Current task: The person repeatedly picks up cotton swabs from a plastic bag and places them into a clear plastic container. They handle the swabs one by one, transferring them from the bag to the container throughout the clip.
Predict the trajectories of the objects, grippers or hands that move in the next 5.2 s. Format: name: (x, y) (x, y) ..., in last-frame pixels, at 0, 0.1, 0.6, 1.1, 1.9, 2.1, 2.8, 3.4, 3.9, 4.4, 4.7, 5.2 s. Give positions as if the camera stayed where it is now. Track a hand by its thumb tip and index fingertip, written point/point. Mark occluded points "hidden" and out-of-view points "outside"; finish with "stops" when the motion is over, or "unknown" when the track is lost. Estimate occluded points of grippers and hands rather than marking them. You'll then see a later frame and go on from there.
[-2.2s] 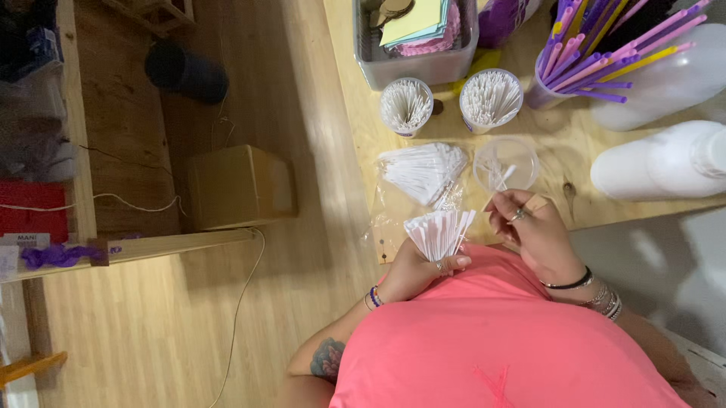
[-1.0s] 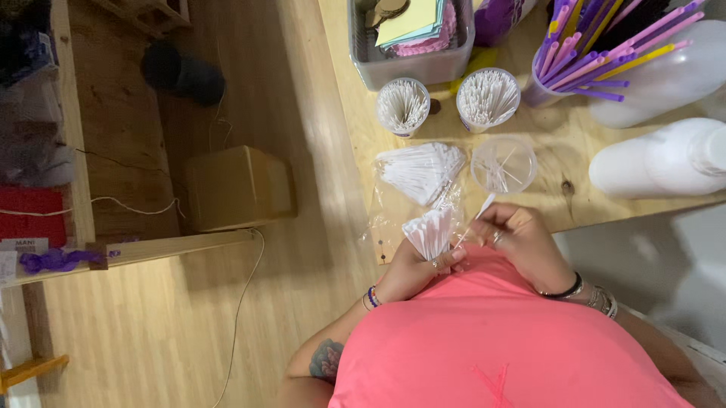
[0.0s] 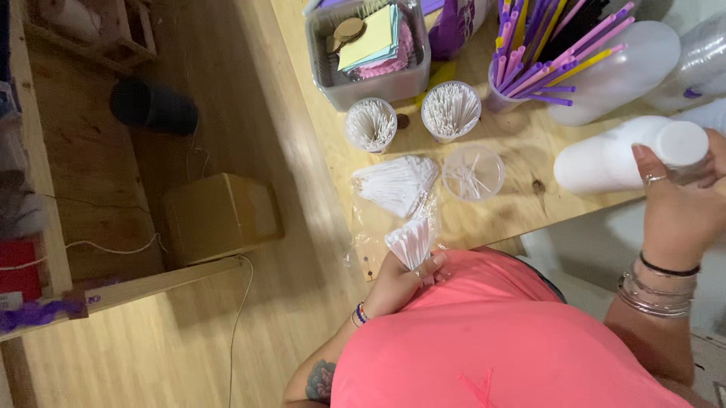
bunch of white cotton swabs: (411, 243) (415, 243) (425, 230) (423, 231) (425, 228) (423, 226) (424, 229) (412, 224) (412, 222) (423, 230) (421, 230) (419, 235)
single white cotton swab: hidden hidden hidden hidden hidden (453, 220) (449, 218) (472, 194) hidden hidden hidden hidden
left hand: (442, 256)/(441, 265) (443, 257)/(444, 266) (443, 246)/(453, 262) (451, 249)/(450, 272) (436, 246)/(441, 254) (432, 246)/(435, 254) (439, 247)/(443, 257) (425, 239)/(431, 250) (423, 239)/(430, 250) (438, 244)/(437, 255) (437, 243)/(438, 257) (436, 249)/(437, 261)
right hand: (640, 150)/(694, 134) (639, 148)/(682, 136) (469, 235)/(466, 231) (443, 235)/(446, 242) (440, 235)/(445, 237) (446, 232)/(448, 236) (443, 236)/(444, 241) (470, 195)/(469, 205) (480, 183)/(463, 201) (436, 237)/(438, 241) (440, 235)/(444, 243) (443, 233)/(443, 236)

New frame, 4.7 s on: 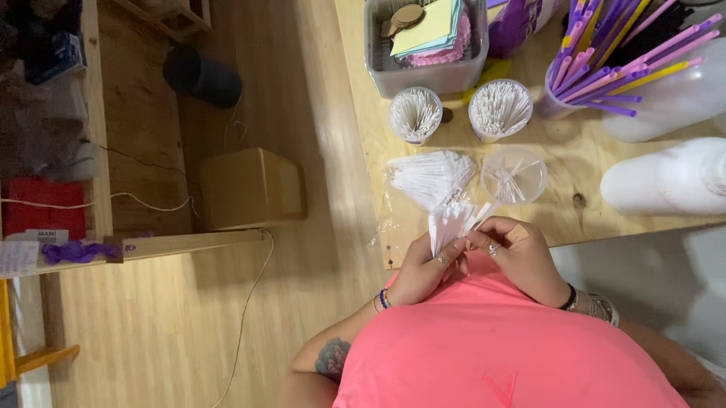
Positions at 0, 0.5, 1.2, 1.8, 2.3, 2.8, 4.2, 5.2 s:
bunch of white cotton swabs: (450, 224) (447, 229) (443, 231) (440, 234) (426, 227) (441, 235) (454, 223) (441, 217)
left hand: (464, 239)/(464, 253) (462, 245)/(461, 257) (455, 243)/(458, 257) (459, 245)/(455, 263) (441, 238)/(443, 249) (460, 249)/(456, 266) (476, 235)/(481, 268) (454, 234)/(457, 242)
right hand: (469, 231)/(471, 240) (472, 230)/(471, 234) (483, 218)/(481, 228) (465, 231)/(470, 240) (506, 202)/(487, 217) (491, 217)/(487, 223) (485, 234)/(480, 228) (506, 194)/(490, 205)

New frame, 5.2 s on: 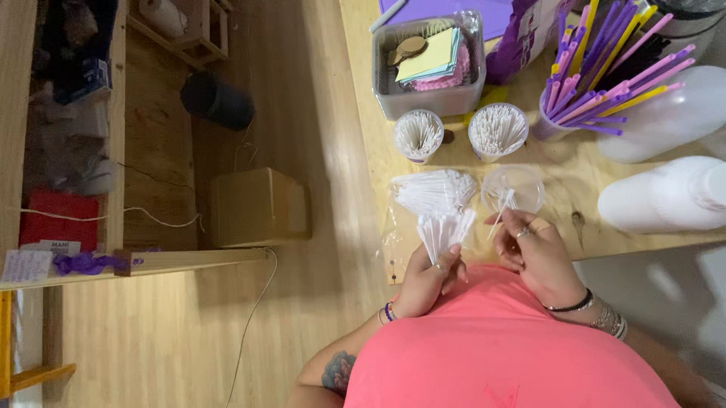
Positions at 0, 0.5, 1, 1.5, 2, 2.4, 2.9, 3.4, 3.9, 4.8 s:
bunch of white cotton swabs: (442, 232) (438, 234) (450, 238) (454, 239) (432, 234) (454, 239) (442, 238) (438, 237) (440, 238) (423, 233)
left hand: (454, 249)/(457, 257) (453, 245)/(455, 252) (464, 252)/(464, 260) (474, 255)/(470, 260) (450, 243)/(453, 253) (471, 255)/(469, 263) (455, 249)/(458, 260) (454, 248)/(460, 260) (456, 249)/(461, 264) (438, 240)/(452, 255)
right hand: (504, 210)/(489, 222) (497, 222)/(491, 228) (472, 240)/(473, 245) (458, 245)/(462, 248) (498, 220)/(496, 227) (474, 241)/(480, 252) (477, 238)/(472, 245) (502, 216)/(490, 221) (479, 236)/(481, 241) (499, 220)/(494, 225)

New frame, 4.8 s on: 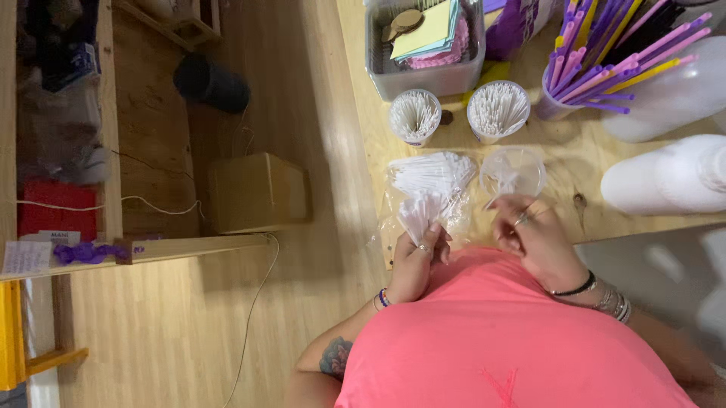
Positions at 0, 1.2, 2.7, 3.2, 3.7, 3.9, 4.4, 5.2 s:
bunch of white cotton swabs: (420, 216) (446, 227) (419, 253) (419, 253) (481, 242) (482, 256) (492, 234) (473, 226)
left hand: (435, 224)/(449, 238) (461, 238)/(471, 252) (429, 269)/(435, 287) (435, 271)/(443, 295) (483, 259)/(478, 272) (490, 259)/(511, 260) (492, 252)/(478, 268) (486, 243)/(483, 253)
right hand: (498, 202)/(493, 207) (469, 225)/(473, 234) (430, 258)/(434, 266) (500, 200)/(487, 214) (491, 254)/(483, 229) (493, 239)/(483, 243) (542, 220)/(534, 217) (491, 234)/(497, 227)

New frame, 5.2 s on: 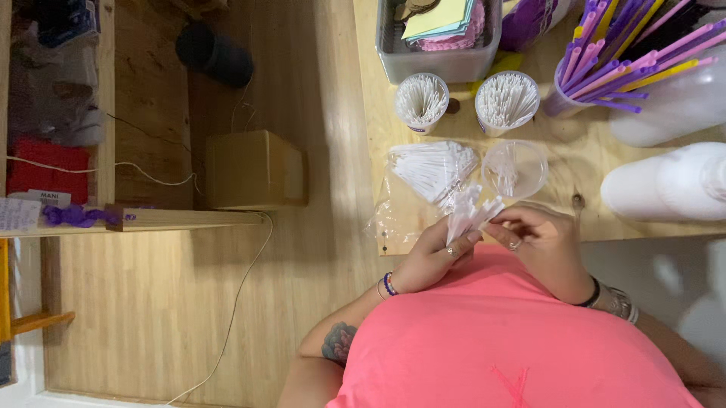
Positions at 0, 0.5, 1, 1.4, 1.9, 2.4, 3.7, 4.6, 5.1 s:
bunch of white cotton swabs: (468, 215) (427, 207) (453, 212) (429, 202) (452, 208) (452, 207) (435, 218) (427, 223) (440, 229)
left hand: (480, 233)/(476, 243) (439, 224)/(445, 231) (462, 229)/(463, 240) (440, 219)/(445, 229) (459, 227)/(462, 239) (459, 225)/(458, 242) (448, 236)/(453, 242) (438, 233)/(451, 248) (449, 239)/(456, 255)
right hand: (485, 226)/(493, 219) (509, 188)/(506, 199) (462, 223)/(465, 226) (502, 189)/(496, 196) (464, 215)/(467, 220) (459, 221)/(459, 218) (481, 209)/(480, 219) (491, 197)/(481, 200) (466, 216)/(467, 225)

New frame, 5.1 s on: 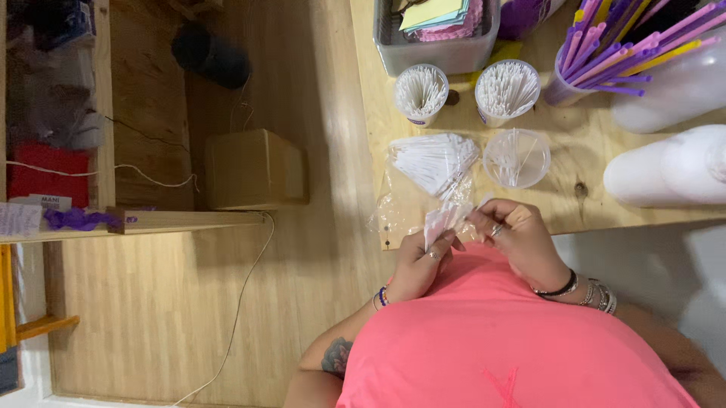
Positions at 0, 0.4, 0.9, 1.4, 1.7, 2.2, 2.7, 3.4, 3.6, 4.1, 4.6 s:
bunch of white cotton swabs: (442, 222) (445, 222) (440, 221) (449, 223) (448, 219) (462, 217) (458, 213) (447, 213) (450, 203) (463, 209) (427, 217)
left hand: (451, 232)/(459, 248) (460, 236)/(460, 262) (455, 234)/(447, 261) (461, 236)/(468, 249) (462, 231)/(463, 221) (472, 232)/(479, 221) (470, 227)/(473, 232) (461, 225)/(464, 228) (466, 217)/(469, 222) (478, 225)/(482, 232) (445, 224)/(453, 234)
right hand: (469, 209)/(470, 218) (456, 223)/(458, 227) (466, 215)/(462, 218) (461, 225)/(463, 226) (468, 220)/(470, 221) (481, 217)/(481, 228) (511, 184)/(501, 194) (510, 181)/(504, 194) (486, 205)/(473, 209) (479, 216)/(480, 223) (500, 188)/(488, 197)

